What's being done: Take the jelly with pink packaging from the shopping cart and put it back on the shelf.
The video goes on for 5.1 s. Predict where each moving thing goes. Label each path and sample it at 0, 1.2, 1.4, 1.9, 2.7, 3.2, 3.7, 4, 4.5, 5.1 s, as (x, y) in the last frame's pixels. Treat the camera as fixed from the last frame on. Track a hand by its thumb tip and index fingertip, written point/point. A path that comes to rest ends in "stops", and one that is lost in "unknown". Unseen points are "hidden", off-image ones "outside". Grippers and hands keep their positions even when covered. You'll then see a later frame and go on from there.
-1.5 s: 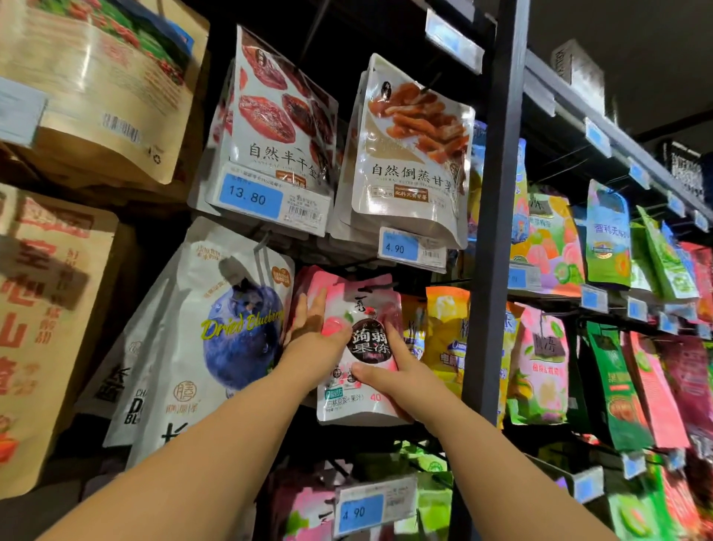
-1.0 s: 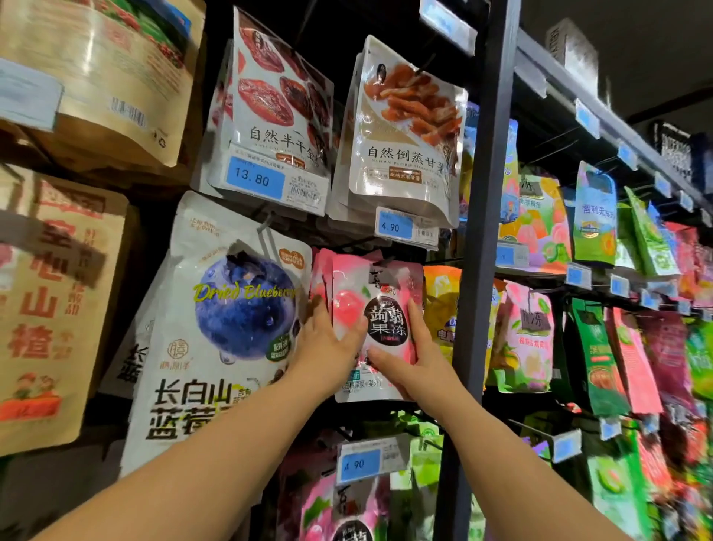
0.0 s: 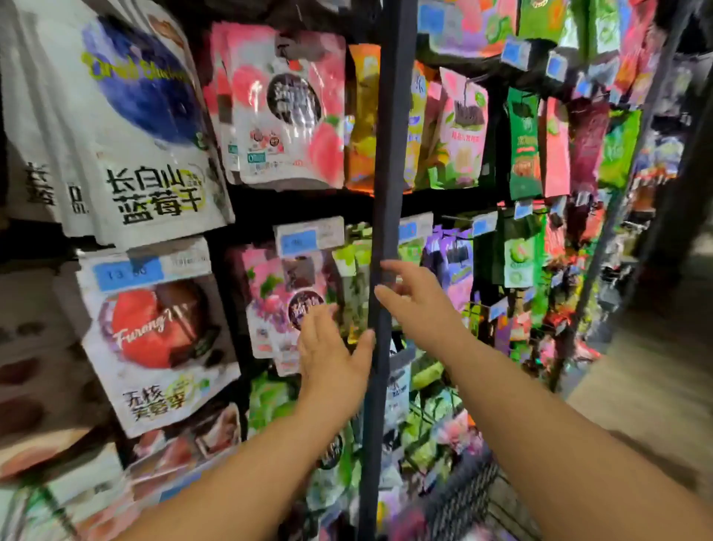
left hand: (366, 328)/(334, 301) outside outside outside outside outside outside outside outside outside
right hand: (374, 289)/(378, 265) outside outside outside outside outside outside outside outside outside

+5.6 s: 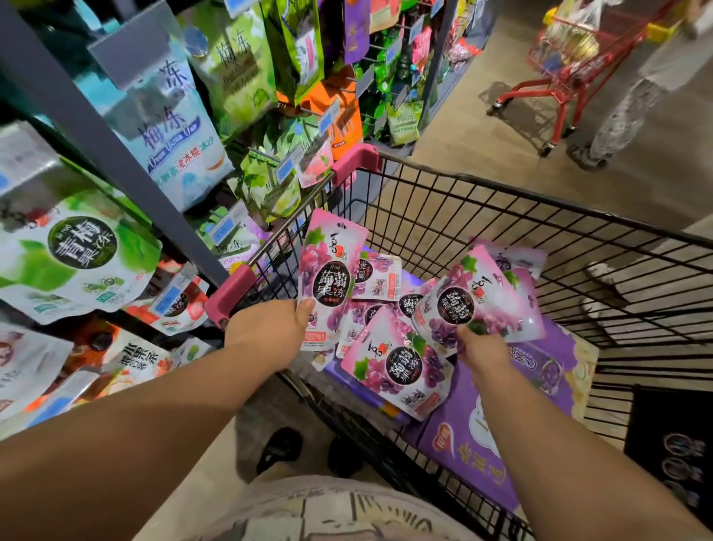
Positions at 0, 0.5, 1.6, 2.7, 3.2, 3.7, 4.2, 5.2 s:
pink grape jelly pouch: (330, 279) (330, 275) outside hidden hidden hidden hidden outside
pink grape jelly pouch: (463, 303) (443, 281) outside outside hidden hidden hidden hidden
left hand: (312, 296)/(292, 329) (309, 295)/(292, 327) outside unknown
right hand: (456, 327)/(462, 339) (468, 275)/(464, 275) outside outside unknown

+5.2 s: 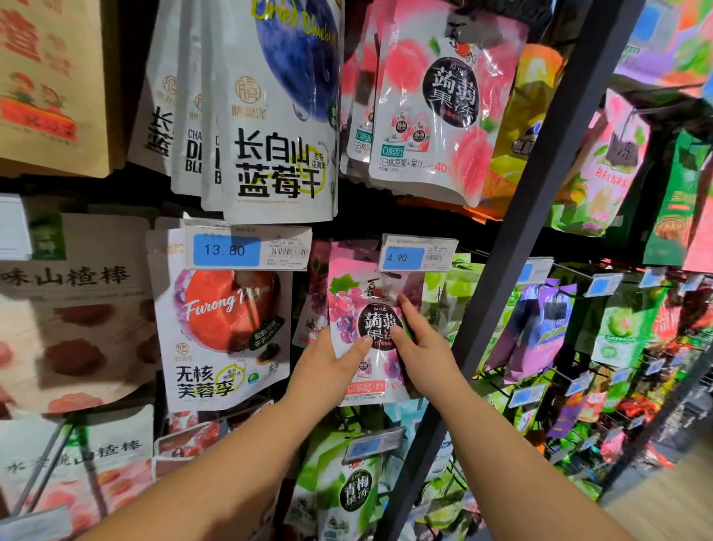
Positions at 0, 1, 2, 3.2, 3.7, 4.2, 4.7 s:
pink grape jelly pouch: (373, 329) (356, 310) hidden hidden hidden hidden hidden
left hand: (367, 333)/(354, 322) (351, 393)/(337, 401) outside outside outside outside outside
right hand: (392, 324)/(400, 290) (409, 401)/(413, 371) outside outside outside outside outside

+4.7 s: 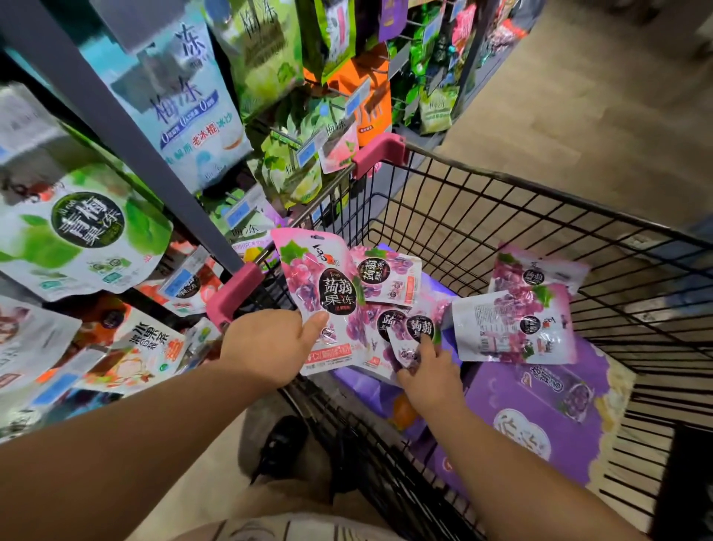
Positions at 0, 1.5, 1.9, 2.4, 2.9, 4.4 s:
pink grape jelly pouch: (418, 329) (427, 323) (406, 340) (408, 339) (422, 348) hidden
right hand: (401, 368)/(425, 335) (444, 369)/(437, 342) (410, 381)/(410, 365) (409, 370)/(441, 351) (415, 379)/(427, 369) unknown

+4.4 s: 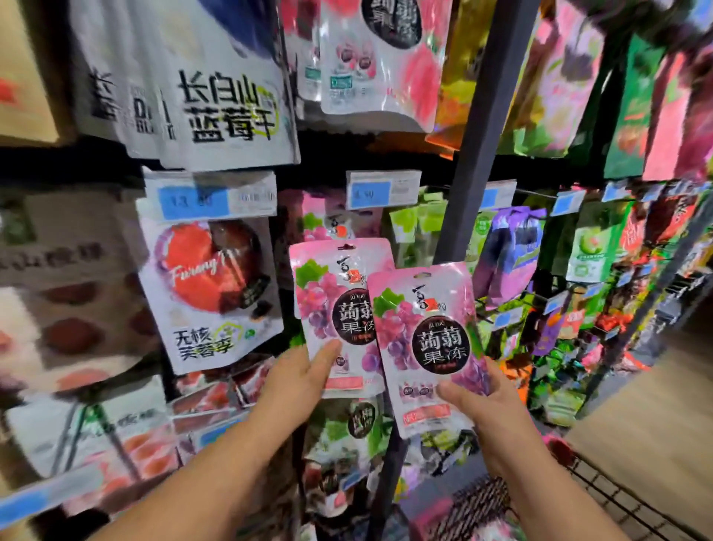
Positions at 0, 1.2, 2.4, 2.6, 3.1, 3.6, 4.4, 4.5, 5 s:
pink grape jelly pouch: (346, 317) (342, 272) (312, 203) hidden hidden hidden hidden hidden hidden
pink grape jelly pouch: (432, 348) (411, 306) (357, 273) (352, 267) (339, 258) (341, 256) (347, 279) (347, 279) hidden
left hand: (341, 333)/(328, 370) (327, 288)/(311, 317) (355, 294)/(324, 246) (349, 288)/(319, 241) (330, 283)/(307, 232) (328, 309)/(302, 290) outside outside outside
right hand: (434, 390)/(446, 348) (410, 347)/(422, 321) (384, 276)/(375, 298) (372, 271)/(365, 289) (357, 264)/(358, 284) (366, 293)/(364, 321) outside outside outside

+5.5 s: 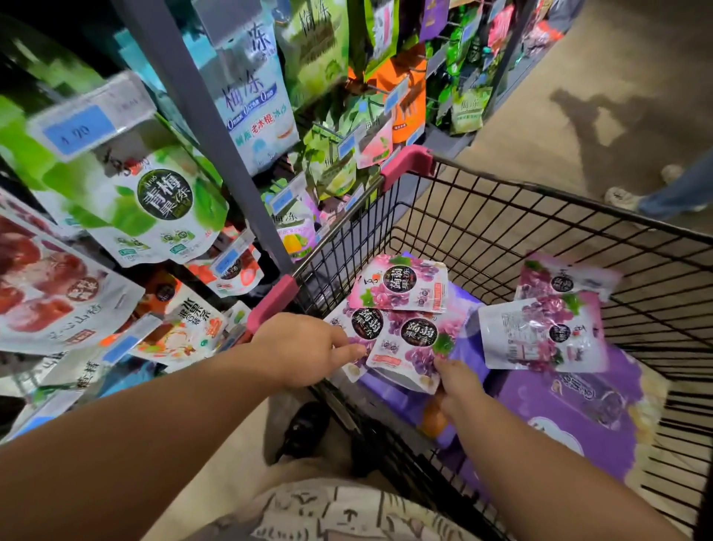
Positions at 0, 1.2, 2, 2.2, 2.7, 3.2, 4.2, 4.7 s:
pink grape jelly pouch: (412, 346) (356, 291) (341, 294) (342, 292) (349, 285) (354, 282) (346, 259) (22, 73)
pink grape jelly pouch: (400, 283) (400, 283) (406, 275) (409, 282) (424, 314) (423, 317) (475, 223) (210, 16)
left hand: (367, 348)/(341, 359) (349, 315)/(337, 321) (345, 302)/(330, 321) (347, 298)/(332, 322) (355, 299)/(334, 324) (364, 301)/(344, 310) (338, 285)/(322, 308) (39, 120)/(27, 148)
right hand: (433, 362)/(433, 366) (401, 300)/(399, 305) (431, 299)/(442, 304) (422, 318)/(435, 326) (449, 342)/(468, 358) (422, 348)/(454, 343) (479, 262)/(490, 259) (346, 167)/(352, 148)

